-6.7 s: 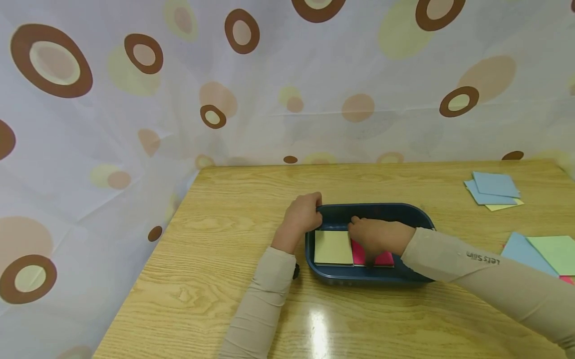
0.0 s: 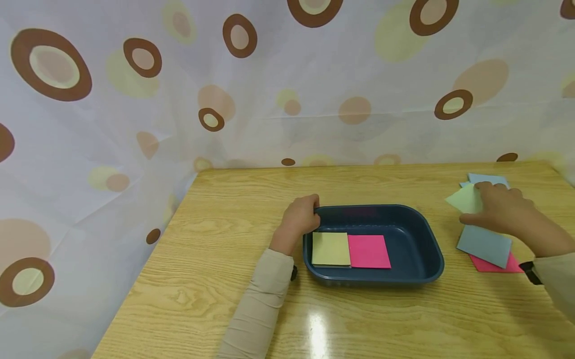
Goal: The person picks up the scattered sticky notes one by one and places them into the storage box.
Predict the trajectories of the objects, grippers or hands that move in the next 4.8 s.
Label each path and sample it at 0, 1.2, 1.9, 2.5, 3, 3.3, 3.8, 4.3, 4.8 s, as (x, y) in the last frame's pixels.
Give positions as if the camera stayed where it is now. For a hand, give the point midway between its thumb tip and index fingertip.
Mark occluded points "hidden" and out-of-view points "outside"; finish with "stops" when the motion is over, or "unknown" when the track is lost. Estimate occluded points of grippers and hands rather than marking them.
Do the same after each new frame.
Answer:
light green sticky note pad: (469, 200) (367, 223) (368, 244) (367, 247) stops
right hand: (469, 201) (369, 223) (370, 243) (368, 246) (369, 249) (368, 249) (368, 249) (365, 243) (384, 205)

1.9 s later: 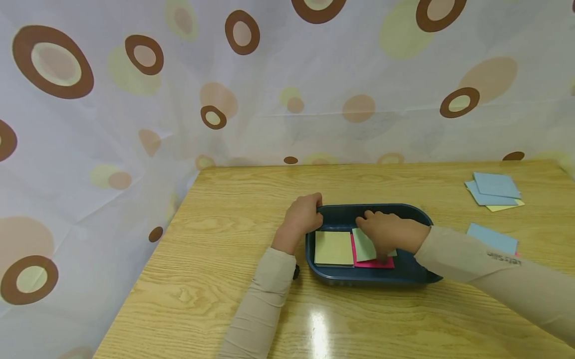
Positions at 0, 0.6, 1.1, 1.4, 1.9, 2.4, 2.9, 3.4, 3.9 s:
right hand: (373, 243) (372, 246) (373, 248) (371, 249) (372, 249) (368, 243) (387, 204) (421, 179) unknown

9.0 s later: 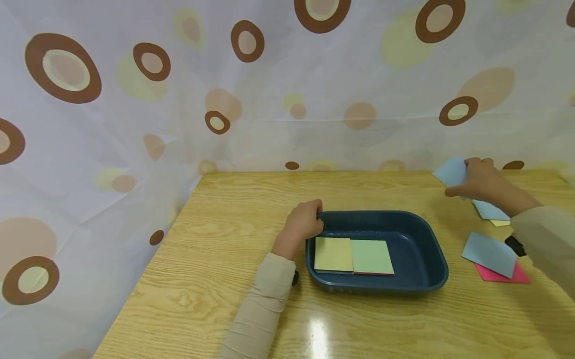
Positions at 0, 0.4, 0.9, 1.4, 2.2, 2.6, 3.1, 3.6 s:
blue sticky note pad: hidden (416, 184) (381, 211) (373, 239) (371, 252) stops

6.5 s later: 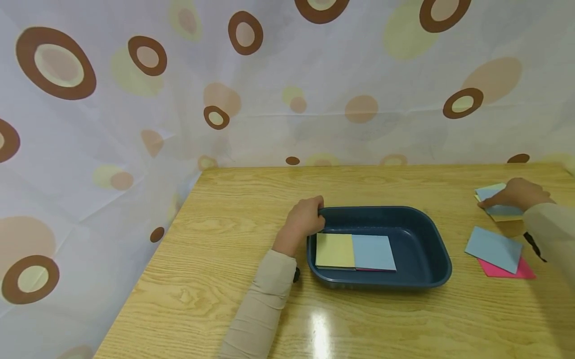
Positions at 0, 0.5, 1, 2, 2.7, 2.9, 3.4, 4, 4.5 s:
blue sticky note pad: hidden hidden (489, 190) (395, 183) (377, 227) (379, 233) (379, 237) (372, 248) (373, 250)

